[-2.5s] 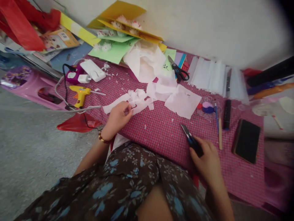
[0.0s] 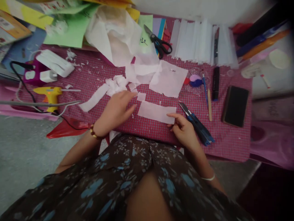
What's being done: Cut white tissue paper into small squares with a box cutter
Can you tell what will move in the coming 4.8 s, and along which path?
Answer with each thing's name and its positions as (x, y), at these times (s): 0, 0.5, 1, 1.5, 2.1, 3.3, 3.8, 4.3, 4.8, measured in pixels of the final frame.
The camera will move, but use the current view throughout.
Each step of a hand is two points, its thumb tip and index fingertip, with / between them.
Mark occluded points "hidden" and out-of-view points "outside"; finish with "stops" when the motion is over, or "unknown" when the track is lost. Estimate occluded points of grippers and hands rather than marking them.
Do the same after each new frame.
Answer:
blue and black box cutter: (197, 124) (197, 124) (197, 124) (197, 124) (197, 124) (197, 124) (194, 122) (192, 131) (188, 130)
white tissue paper strip: (157, 112) (164, 113) (157, 118) (156, 119) (156, 119) (169, 122) stops
left hand: (135, 105)/(138, 95) (156, 114)/(155, 114) (144, 121)/(148, 118) (141, 116)/(136, 121) (141, 115)/(135, 119) (165, 121)/(161, 124) (169, 121)/(171, 120) (169, 121)/(169, 123) (169, 121)/(168, 122)
right hand: (173, 126)/(167, 116) (173, 120)/(171, 116) (170, 125)/(166, 127) (172, 125)/(169, 131) (171, 123)/(173, 129) (178, 122)/(177, 120) (194, 130)/(196, 120) (198, 140)/(194, 129) (193, 137)/(187, 127)

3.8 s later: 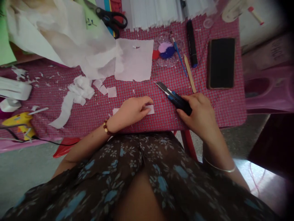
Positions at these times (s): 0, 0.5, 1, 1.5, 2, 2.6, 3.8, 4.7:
blue and black box cutter: (177, 101) (176, 111) (171, 112) (170, 113) (172, 118) (173, 119) (170, 124) (164, 117)
white tissue paper strip: (148, 110) (147, 112) (147, 112) (147, 114) (147, 114) (146, 114) (138, 114) (141, 113)
left hand: (149, 109)/(151, 107) (147, 109)/(148, 112) (148, 109)/(148, 111) (158, 109)/(158, 91) (157, 109)/(164, 90) (157, 108)/(163, 91) (154, 100)/(161, 84) (141, 110)/(148, 95)
right hand: (178, 109)/(178, 98) (185, 118)/(178, 108) (179, 117)/(170, 108) (178, 117)/(169, 109) (178, 123)/(171, 113) (179, 125)/(174, 114) (175, 128)/(168, 117) (169, 121)/(159, 111)

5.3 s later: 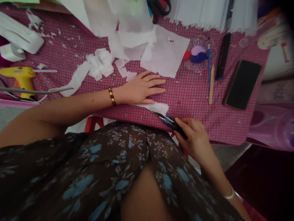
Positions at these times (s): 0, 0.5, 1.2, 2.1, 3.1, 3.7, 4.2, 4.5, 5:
blue and black box cutter: (173, 124) (173, 124) (185, 120) (210, 109) (180, 106) (183, 109) (180, 114) (176, 120) (178, 118)
white tissue paper strip: (152, 107) (147, 105) (157, 106) (177, 93) (158, 97) (160, 99) (162, 100) (163, 100) (155, 99)
left hand: (155, 103)/(164, 92) (155, 96)/(159, 90) (148, 103)/(145, 104) (169, 94)/(165, 96) (150, 100)/(146, 97) (163, 97)/(164, 87) (160, 96)/(167, 87) (160, 96)/(167, 86) (164, 93)/(166, 86)
right hand: (176, 131)/(172, 118) (175, 130)/(174, 119) (186, 125)/(186, 112) (209, 115)/(211, 100) (185, 111)/(178, 101) (187, 114)/(180, 103) (182, 121)/(178, 109) (178, 127)/(177, 115) (180, 125)/(180, 114)

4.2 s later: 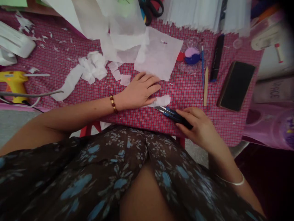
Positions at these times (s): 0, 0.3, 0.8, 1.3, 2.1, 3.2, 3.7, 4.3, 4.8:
blue and black box cutter: (175, 117) (171, 123) (173, 120) (173, 113) (173, 110) (174, 109) (170, 107) (170, 117) (171, 116)
white tissue paper strip: (157, 102) (158, 102) (150, 102) (151, 102) (148, 103) (153, 102) stops
left hand: (155, 99)/(162, 89) (155, 99)/(162, 89) (158, 96)/(161, 88) (158, 105)/(165, 91) (157, 78)/(159, 83) (148, 99)/(151, 84) (148, 100)/(151, 85) (148, 100)/(150, 84) (146, 105)/(153, 89)
right hand: (177, 123)/(173, 111) (173, 129)/(171, 118) (175, 127)/(174, 116) (176, 118)/(173, 108) (178, 115)/(171, 105) (178, 115)/(171, 104) (175, 112)/(167, 102) (175, 123)/(170, 112) (176, 122)/(170, 111)

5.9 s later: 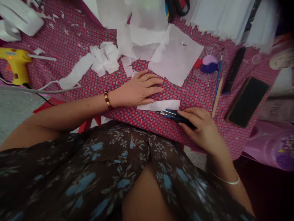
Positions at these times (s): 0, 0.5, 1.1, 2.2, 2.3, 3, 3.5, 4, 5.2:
blue and black box cutter: (178, 117) (174, 116) (171, 121) (167, 116) (166, 116) (187, 125) (188, 120) (187, 119) (197, 111)
white tissue paper strip: (158, 106) (158, 105) (158, 106) (157, 105) (157, 105) (155, 106) (160, 106) (66, 64) (63, 64)
left hand: (155, 102)/(163, 92) (155, 103)/(163, 91) (154, 101)/(164, 92) (155, 101)/(163, 90) (155, 101)/(163, 91) (150, 89)/(153, 86) (145, 106)/(143, 108) (51, 67)/(46, 52) (174, 41)/(175, 39)
right hand: (180, 122)/(175, 112) (177, 121)/(171, 111) (173, 125)/(168, 114) (167, 118)/(162, 109) (166, 120)/(162, 110) (187, 133)/(191, 123) (187, 128)/(190, 119) (187, 126)/(190, 117) (194, 119)/(200, 111)

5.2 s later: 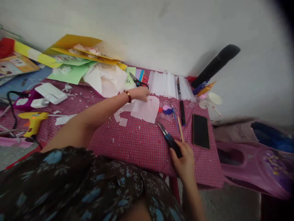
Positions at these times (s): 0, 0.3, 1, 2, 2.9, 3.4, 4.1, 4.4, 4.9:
white tissue sheet with small tear: (145, 109) (148, 101) (134, 142) (139, 142) (144, 137) (141, 145) stops
left hand: (145, 101)/(145, 100) (141, 102)/(143, 103) (119, 146)/(120, 134) (131, 148)/(135, 137) (125, 153)/(128, 155) (124, 156)/(130, 155) (127, 147)/(122, 151) stops
right hand: (172, 148)/(174, 141) (171, 148)/(173, 140) (145, 160)/(142, 153) (145, 159)/(143, 159) (156, 157)/(153, 156) (150, 167)/(148, 167) (152, 156)/(152, 160) (152, 158)/(151, 160) (152, 160)/(150, 154)

